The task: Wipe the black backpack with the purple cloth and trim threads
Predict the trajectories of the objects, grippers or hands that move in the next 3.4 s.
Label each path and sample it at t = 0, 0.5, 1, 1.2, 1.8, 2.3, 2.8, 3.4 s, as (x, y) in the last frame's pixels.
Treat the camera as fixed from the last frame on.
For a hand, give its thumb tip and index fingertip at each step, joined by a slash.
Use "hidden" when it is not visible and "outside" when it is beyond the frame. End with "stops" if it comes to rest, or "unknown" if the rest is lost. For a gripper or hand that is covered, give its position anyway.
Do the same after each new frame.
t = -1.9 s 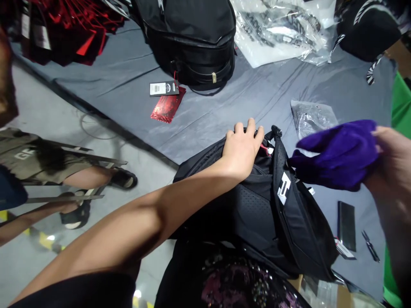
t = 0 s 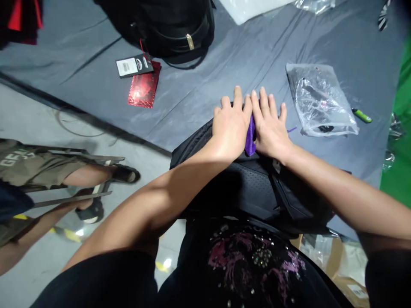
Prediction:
purple cloth: (251, 137) (251, 131) (248, 136) (251, 132) (261, 129) (298, 118) (268, 123) (267, 123)
left hand: (251, 129)/(251, 94) (245, 128)/(250, 94) (246, 128)/(249, 95) (250, 130)/(249, 96) (241, 127)/(247, 94) (239, 130)/(247, 96) (237, 119)/(246, 96) (242, 124)/(247, 95)
right hand: (250, 133)/(253, 93) (249, 138)/(252, 95) (252, 137)/(251, 94) (250, 137)/(251, 96) (271, 119)/(271, 112) (313, 110)/(311, 109) (247, 161)/(252, 153) (247, 164)/(248, 152)

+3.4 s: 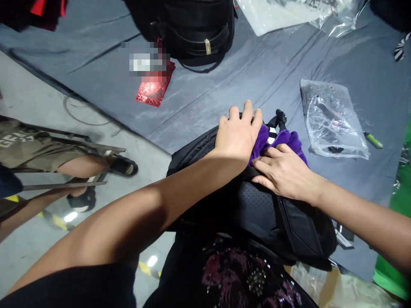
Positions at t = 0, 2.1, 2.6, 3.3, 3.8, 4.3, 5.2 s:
purple cloth: (277, 144) hidden (257, 161) (296, 168) (303, 168) (337, 163) (294, 152)
black backpack with white-lettered strap: (252, 198) (254, 197) (257, 202) (263, 220) (267, 217) (263, 213) (254, 212)
left hand: (251, 140)/(261, 112) (251, 143)/(261, 113) (249, 146)/(263, 114) (222, 151)/(254, 113) (222, 159)/(242, 112) (227, 154)/(246, 110) (231, 159)/(244, 111)

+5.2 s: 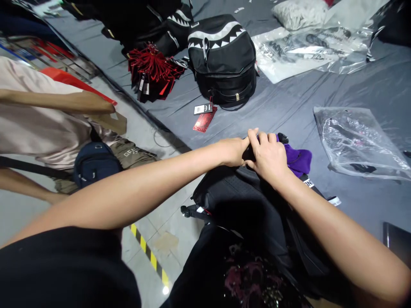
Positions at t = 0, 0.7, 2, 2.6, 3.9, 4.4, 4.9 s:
purple cloth: (297, 159) (305, 158) (267, 149) (272, 151) (264, 147) (264, 147) (260, 146)
black backpack with white-lettered strap: (263, 210) (264, 207) (265, 205) (264, 203) stops
left hand: (246, 164)/(256, 130) (240, 157)/(256, 129) (244, 158)/(258, 131) (245, 156)/(258, 134) (245, 157)/(259, 132) (243, 156)/(259, 134) (242, 155)/(257, 133)
right hand: (247, 158)/(250, 130) (269, 153)/(269, 138) (256, 167)/(246, 162) (245, 158)/(248, 162) (256, 164)/(245, 160) (255, 165)/(249, 163) (254, 163)/(252, 163)

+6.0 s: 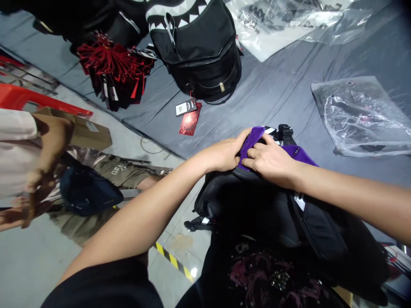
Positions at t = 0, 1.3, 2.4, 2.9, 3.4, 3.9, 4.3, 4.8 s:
purple cloth: (260, 144) (284, 156) (254, 147) (252, 145) (250, 142) (258, 136) (263, 136) (246, 153)
black backpack with white-lettered strap: (279, 210) (269, 211) (273, 213) (273, 215) (273, 212) (271, 211) (271, 211) (265, 212)
left hand: (241, 159)/(255, 130) (242, 167)/(247, 124) (237, 163)/(250, 125) (242, 163)/(250, 126) (237, 162)/(251, 127) (232, 161)/(248, 127) (234, 161)/(249, 125) (232, 158)/(232, 139)
right hand: (248, 163)/(247, 165) (248, 158)/(250, 168) (262, 175)/(245, 171) (251, 175)/(244, 175) (247, 168)/(246, 169) (243, 157)/(248, 159) (244, 157)/(249, 158) (237, 158)/(244, 158)

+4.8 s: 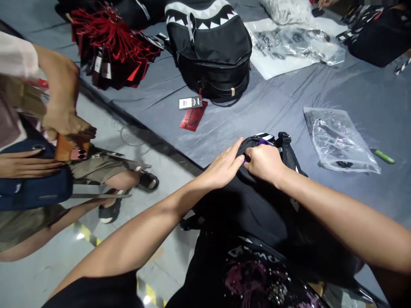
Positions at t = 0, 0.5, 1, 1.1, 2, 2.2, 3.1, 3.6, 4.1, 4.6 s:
purple cloth: (249, 156) (265, 145) (256, 151) (263, 145) (265, 144) (270, 164) (339, 133) stops
black backpack with white-lettered strap: (270, 210) (269, 209) (269, 207) (269, 207) (273, 203) (276, 207) (285, 210) (280, 215) (282, 222) (301, 243)
small thread-trimming tool: hidden hidden hidden hidden hidden hidden hidden hidden (332, 165) (354, 175)
left hand: (242, 158)/(241, 141) (242, 160)/(243, 141) (240, 160)/(241, 142) (240, 160)/(242, 142) (238, 164)/(240, 145) (234, 165)/(236, 145) (273, 191)/(267, 184) (273, 192)/(267, 185) (274, 193)/(268, 184) (283, 201)/(289, 189)
right hand: (245, 159)/(249, 160) (254, 161)/(255, 165) (252, 160)/(253, 164) (254, 160)/(254, 165) (249, 164)/(250, 166) (283, 148)/(284, 153) (338, 161)/(337, 165) (335, 167)/(332, 167) (329, 171)/(330, 168) (361, 176)/(351, 172)

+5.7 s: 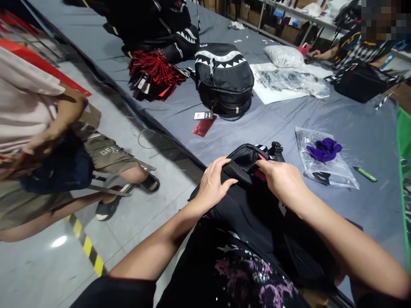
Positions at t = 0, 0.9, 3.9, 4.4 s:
black backpack with white-lettered strap: (263, 214) (260, 208) (333, 101) hidden
black backpack with white shark teeth: (224, 79) (224, 79) (229, 81) (265, 48)
left hand: (235, 179)/(231, 159) (241, 179)/(231, 156) (249, 98)/(243, 97) outside/(232, 1)
right hand: (265, 167)/(258, 171) (248, 168)/(245, 175) unknown

